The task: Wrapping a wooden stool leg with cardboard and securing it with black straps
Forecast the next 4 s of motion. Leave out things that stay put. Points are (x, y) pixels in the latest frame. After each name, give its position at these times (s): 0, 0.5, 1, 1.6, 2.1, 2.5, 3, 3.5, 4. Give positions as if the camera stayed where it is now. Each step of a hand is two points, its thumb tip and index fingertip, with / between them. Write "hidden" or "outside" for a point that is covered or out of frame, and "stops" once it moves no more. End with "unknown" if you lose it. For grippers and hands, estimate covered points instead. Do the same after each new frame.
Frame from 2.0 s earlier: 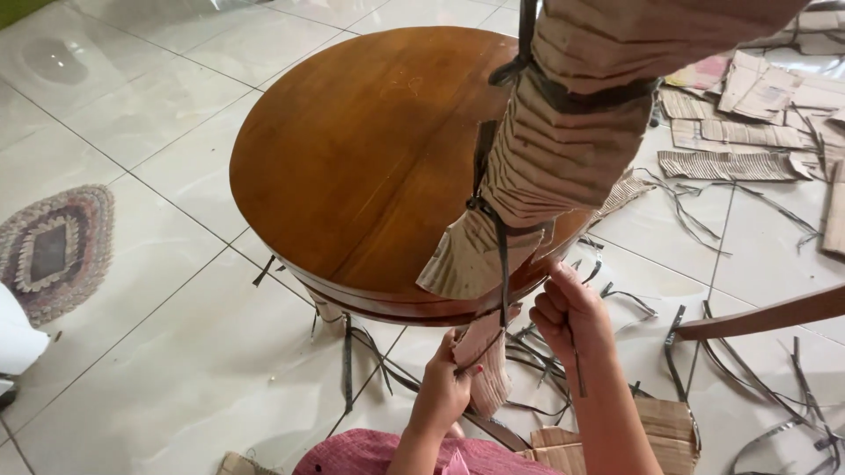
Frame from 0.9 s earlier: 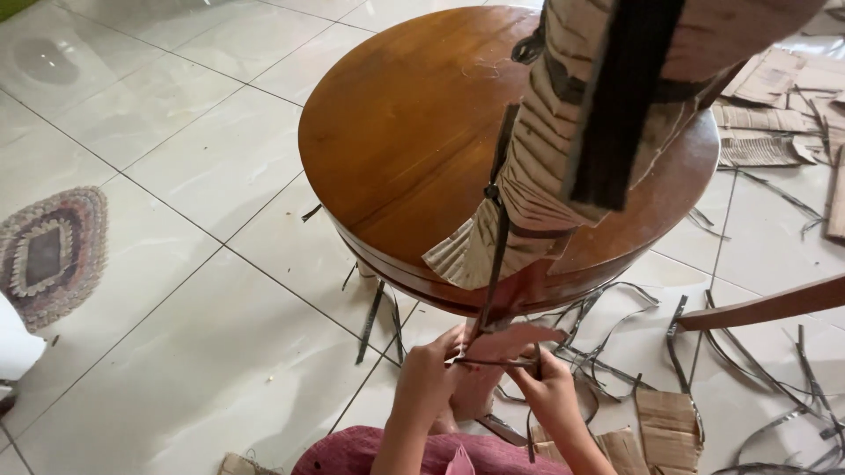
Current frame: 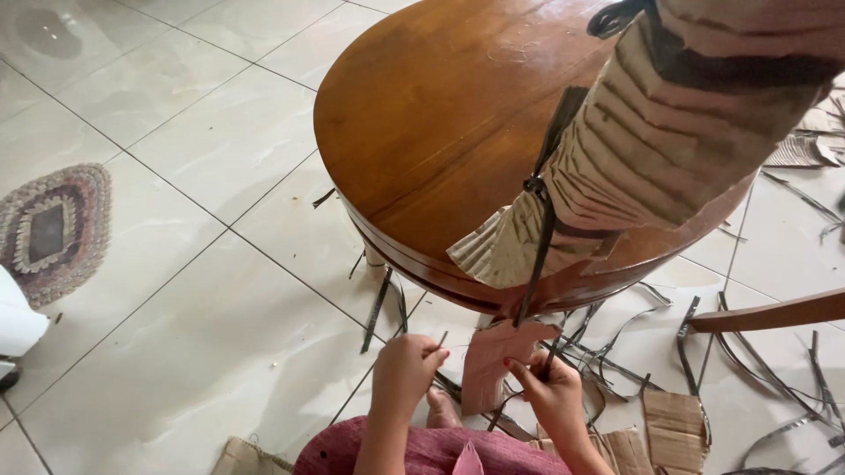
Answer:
black strap: (544, 359) (548, 360) (645, 369) (568, 347) (495, 316) (496, 315) (502, 323) stops
short black strap scrap: (441, 342) (373, 397) hidden hidden hidden hidden hidden hidden hidden
left hand: (449, 356)/(443, 366) (493, 366)/(470, 311) (469, 352)/(444, 332) (465, 347)/(449, 323) (470, 333)/(463, 323) (451, 320)/(462, 310) (469, 324)/(476, 316) (466, 315)/(475, 337) (467, 335)/(468, 331)
right hand: (510, 365)/(521, 374) (509, 364)/(521, 364) (601, 355)/(577, 346) (580, 349)/(582, 350) (560, 315)/(549, 322) (545, 327)/(545, 320) (527, 341)/(540, 323) (523, 335)/(517, 320) (521, 341)/(524, 329)

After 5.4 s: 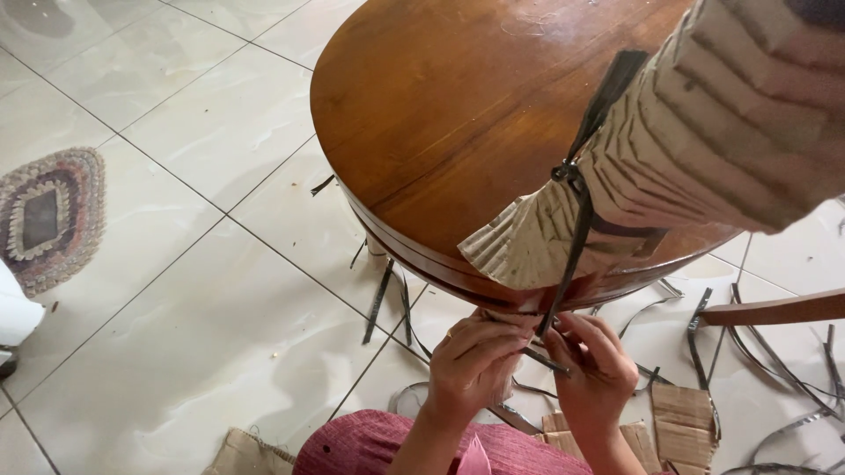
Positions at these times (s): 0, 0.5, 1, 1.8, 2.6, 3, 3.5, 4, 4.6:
black strap: (535, 354) (529, 345) (531, 358) (542, 350) (534, 332) (524, 333) (528, 332) (515, 332) (514, 326)
left hand: (526, 347)/(523, 338) (533, 362)/(544, 366) (527, 388)/(541, 383) (529, 342)/(521, 333) (529, 340)/(535, 328) (531, 338)/(536, 327) (519, 337)/(525, 327) (514, 335)/(505, 325) (519, 348)/(526, 345)
right hand: (549, 333)/(558, 320) (532, 363)/(545, 344) (534, 367)/(523, 361) (541, 369)/(555, 363) (536, 339)/(539, 325) (521, 334)/(521, 320) (524, 338)/(542, 325) (532, 347)/(527, 341) (534, 337)/(530, 353)

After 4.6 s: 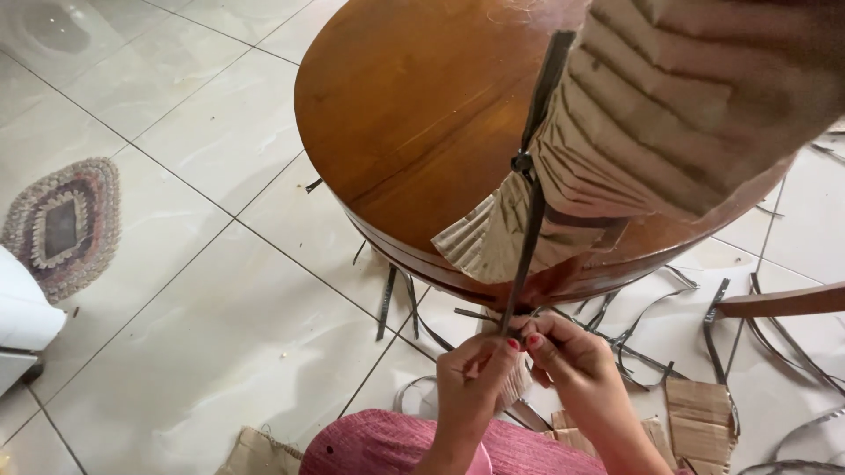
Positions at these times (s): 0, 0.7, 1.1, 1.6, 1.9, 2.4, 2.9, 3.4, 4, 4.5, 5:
black strap: (508, 325) (514, 344) (510, 339) (518, 336) (524, 330) (506, 340) (503, 333) (508, 339) (505, 330) (507, 332) (507, 324)
left hand: (512, 347)/(521, 344) (515, 362)/(512, 366) (489, 340)/(493, 347) (494, 345)/(498, 351) (514, 338)/(509, 324) (494, 346)/(510, 333) (501, 336)/(491, 319) (499, 347)/(501, 334) (498, 340)/(472, 312) (501, 350)/(465, 315) (490, 335)/(450, 316)
right hand: (529, 336)/(525, 352) (529, 348)/(526, 339) (541, 334)/(531, 337) (550, 324)/(550, 320) (542, 343)/(549, 341) (522, 345)/(511, 345) (530, 343)/(516, 339) (522, 335)/(516, 332) (526, 340)/(520, 336) (522, 346)/(514, 344) (552, 328)/(566, 312)

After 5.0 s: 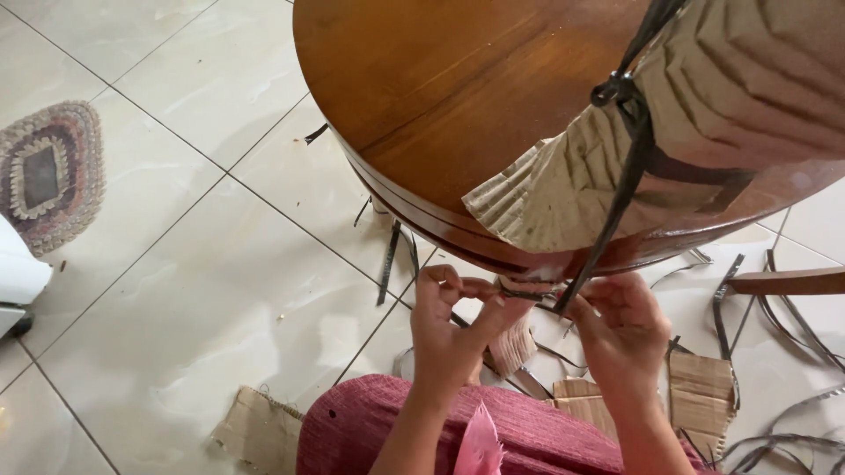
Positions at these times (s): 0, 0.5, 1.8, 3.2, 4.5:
round wooden stool with wrapped posts: (549, 103) (562, 81) (504, 113) stops
corrugated cardboard piece: (512, 338) (504, 318) (525, 354) stops
black strap: hidden hidden (463, 338) (467, 335) (522, 337)
left hand: (507, 305)/(464, 283) (422, 235)/(431, 211) (497, 409)/(494, 392) (483, 351)/(479, 329) (513, 362)/(509, 363)
right hand: (569, 300)/(587, 283) (500, 317)/(527, 316) (533, 398)/(539, 375) (560, 331)/(561, 333) (513, 328)/(549, 322)

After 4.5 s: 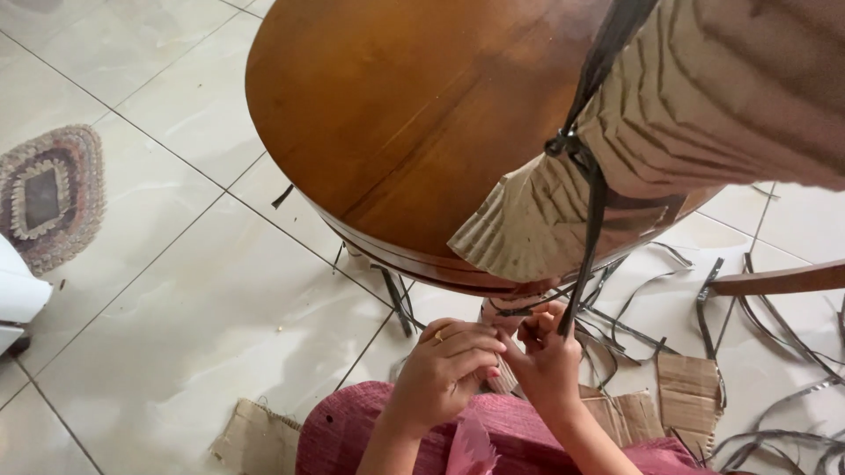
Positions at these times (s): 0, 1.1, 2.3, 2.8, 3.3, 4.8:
left hand: (499, 363)/(495, 365) (509, 354)/(519, 346) (503, 353)/(508, 352) (502, 361)/(505, 355) (497, 361)/(506, 367) (494, 340)/(498, 339)
right hand: (500, 332)/(535, 326) (509, 395)/(505, 389) (568, 368)/(563, 368) (544, 350)/(541, 347) (510, 350)/(506, 344) (536, 308)/(528, 333)

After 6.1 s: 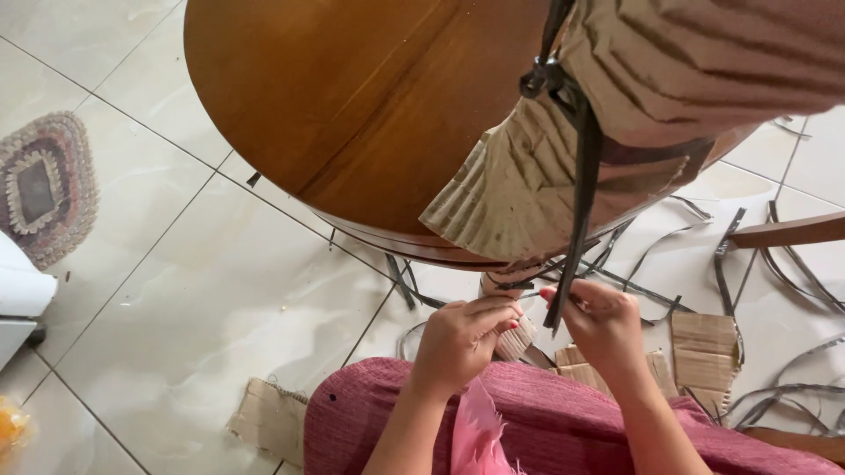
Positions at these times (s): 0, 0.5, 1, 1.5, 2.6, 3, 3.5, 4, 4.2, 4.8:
black strap: (526, 298) (543, 310) (524, 320) (524, 314) (509, 329) (509, 326) (514, 323) (510, 310) (506, 309) (503, 303)
left hand: (502, 324)/(517, 314) (512, 319)/(515, 307) (515, 315)/(521, 304) (514, 313)/(522, 307) (495, 324)/(505, 301) (510, 321)/(502, 303) (510, 311)/(497, 307) (504, 321)/(495, 312) (499, 329)/(489, 326) (479, 330)/(471, 333)
right hand: (545, 295)/(547, 302) (539, 313)/(542, 313) (531, 340)/(536, 346) (541, 309)/(525, 303) (517, 320)/(512, 312) (516, 320)/(510, 313) (517, 321)/(511, 305) (516, 323)/(516, 307) (519, 312)/(527, 308) (535, 299)/(546, 287)

